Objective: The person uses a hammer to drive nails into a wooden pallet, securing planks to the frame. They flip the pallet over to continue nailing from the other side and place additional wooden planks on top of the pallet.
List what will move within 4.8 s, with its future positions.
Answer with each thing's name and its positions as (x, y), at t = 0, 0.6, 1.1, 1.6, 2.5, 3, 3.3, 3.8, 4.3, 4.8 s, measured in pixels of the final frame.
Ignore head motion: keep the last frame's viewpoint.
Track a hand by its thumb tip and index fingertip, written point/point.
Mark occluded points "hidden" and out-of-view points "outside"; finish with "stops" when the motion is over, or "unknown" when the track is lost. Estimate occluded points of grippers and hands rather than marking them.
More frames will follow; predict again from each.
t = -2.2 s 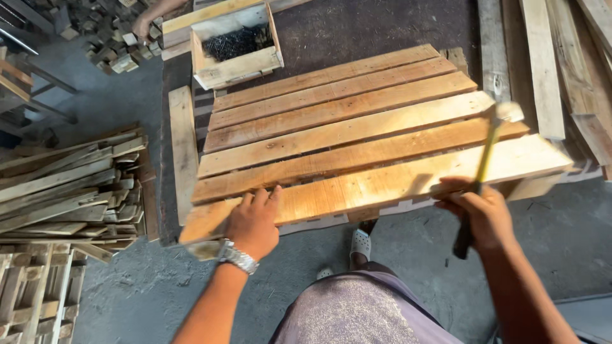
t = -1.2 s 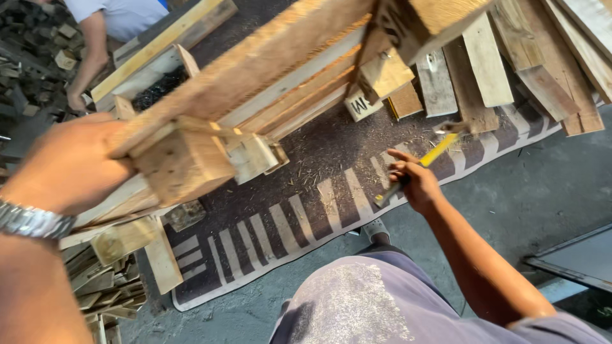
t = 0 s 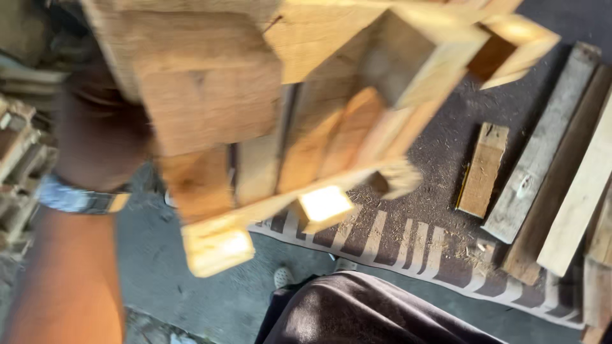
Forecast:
wooden pallet with block feet: (306, 119) (369, 131) (326, 161) (331, 156) stops
yellow-handled claw hammer: hidden hidden (328, 106) (386, 188) (293, 42) (298, 67) (305, 74) (297, 83) (292, 125) (231, 33)
left hand: (165, 94)/(171, 74) (341, 205)/(337, 197) (330, 289)/(325, 288) (197, 187)/(191, 190) (218, 192)/(218, 194) (215, 191)/(217, 191) (215, 192)/(218, 192) (215, 190)/(218, 190) (217, 190)/(219, 190) (221, 189)/(220, 188)
right hand: (531, 22)/(525, 35) (306, 91)/(312, 86) (323, 130)/(327, 122) (384, 199)/(377, 187) (286, 50)/(281, 67) (283, 97)/(286, 107) (294, 95)/(299, 110) (276, 111)/(282, 116) (284, 130)/(294, 130) (231, 55)/(244, 52)

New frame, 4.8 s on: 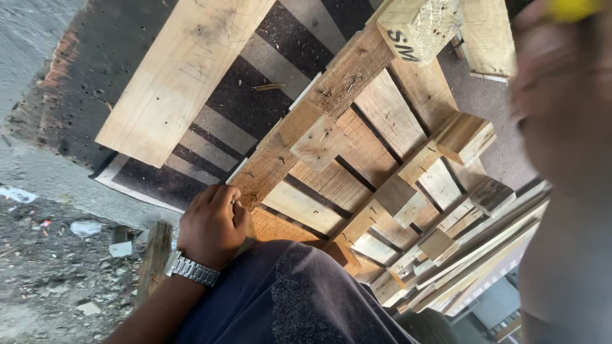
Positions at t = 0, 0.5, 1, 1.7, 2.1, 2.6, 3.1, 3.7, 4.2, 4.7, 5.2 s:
yellow-handled claw hammer: (569, 11) (531, 94) (574, 166) (417, 119) (411, 118) (388, 148) (373, 153) (381, 157) (337, 179) (371, 211) (365, 210)
left hand: (239, 202)/(235, 195) (240, 205)/(237, 198) (238, 206)/(236, 197) (236, 206)/(235, 197) (238, 205)/(235, 200) (242, 205)/(232, 206) (239, 201)/(231, 205) (237, 195)/(231, 197) (219, 209)/(210, 211) (213, 202)/(212, 208) (209, 199)/(208, 207)
right hand: (502, 81)/(510, 68) (512, 142)/(510, 137) (467, 139)/(453, 138) (405, 141)/(407, 144) (402, 139)/(406, 136) (389, 146)/(398, 146) (378, 167)/(381, 169) (377, 187)/(384, 183) (346, 205)/(352, 197) (361, 220)/(358, 216) (352, 232)/(344, 230)

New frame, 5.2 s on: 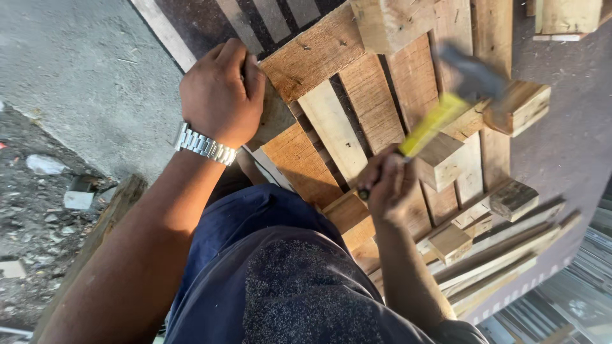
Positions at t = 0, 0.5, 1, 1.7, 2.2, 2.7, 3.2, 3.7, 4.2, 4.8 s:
yellow-handled claw hammer: (423, 132) (342, 131) (410, 213) (375, 124) (434, 138) (360, 104) (373, 107) (386, 109) (371, 132) (365, 161)
left hand: (249, 57)/(243, 71) (245, 57)/(237, 69) (250, 71)/(240, 76) (261, 71)/(248, 74) (254, 60)/(246, 64) (244, 49)/(239, 56) (251, 39)/(248, 49) (250, 44)/(239, 36) (242, 43)/(237, 43) (228, 40)/(221, 61)
right hand: (400, 160)/(387, 160) (334, 155)/(322, 162) (369, 205)/(346, 201) (366, 146)/(364, 145) (404, 155)/(389, 167) (366, 136)/(375, 137) (373, 125)/(381, 124) (385, 130)/(387, 131) (367, 157)/(373, 157) (355, 192)/(339, 190)

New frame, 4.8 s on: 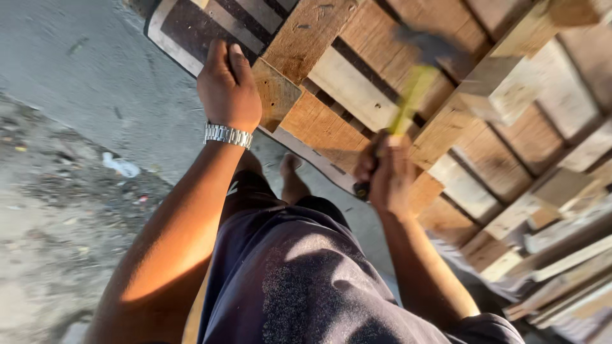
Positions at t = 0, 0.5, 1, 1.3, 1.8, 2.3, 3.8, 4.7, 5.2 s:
yellow-handled claw hammer: (404, 113) (495, 140) (353, 117) (385, 72) outside outside (450, 19) (535, 181) outside
left hand: (233, 44)/(234, 64) (237, 53)/(241, 72) (238, 47)/(244, 55) (242, 42)/(243, 56) (262, 53)/(255, 66) (274, 58)/(264, 66) (269, 58)/(267, 62) (320, 34)/(317, 36) (470, 52)/(453, 63)
right hand: (401, 148)/(385, 152) (449, 135)/(421, 142) (357, 135)/(367, 134) (388, 102)/(399, 98) outside outside (437, 53)/(451, 46) (509, 196)/(498, 194) outside

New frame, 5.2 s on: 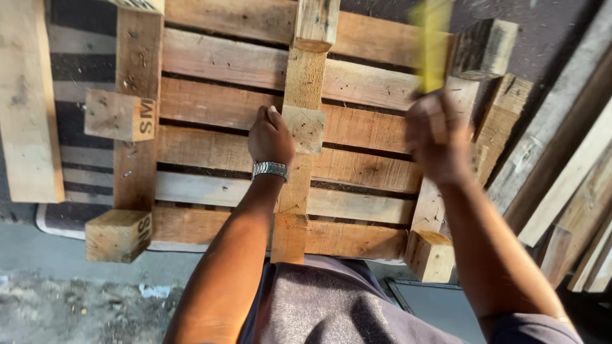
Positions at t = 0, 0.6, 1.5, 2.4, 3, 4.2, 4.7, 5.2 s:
yellow-handled claw hammer: (432, 72) (441, 71) (338, 41) (394, 77) (378, 137) (353, 191) (364, 196) (370, 213)
left hand: (273, 107)/(277, 116) (270, 116)/(276, 121) (289, 111)/(293, 115) (292, 114)/(295, 116) (273, 125)/(281, 134) (284, 207)/(274, 206) (195, 199)/(182, 196) (67, 175)/(69, 183)
right hand: (449, 91)/(420, 101) (407, 97)/(396, 106) (354, 57)/(362, 56) (400, 97)/(411, 99) (384, 157)/(389, 161) (358, 210)/(356, 204) (362, 217)/(363, 217) (361, 229)/(359, 225)

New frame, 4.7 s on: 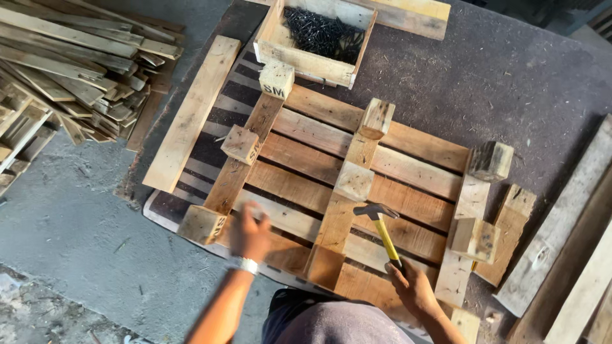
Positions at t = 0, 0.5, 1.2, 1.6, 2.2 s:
yellow-handled claw hammer: (391, 250) (395, 262) (432, 264) (440, 267) (371, 253)
left hand: (266, 213)/(258, 208) (185, 179)/(178, 187) (199, 198)/(195, 206) (197, 199)/(194, 204) (198, 203)/(198, 205)
right hand: (388, 267)/(388, 269) (386, 274)/(384, 273) (412, 272)/(403, 272) (395, 263)/(392, 264) (369, 258)/(376, 254)

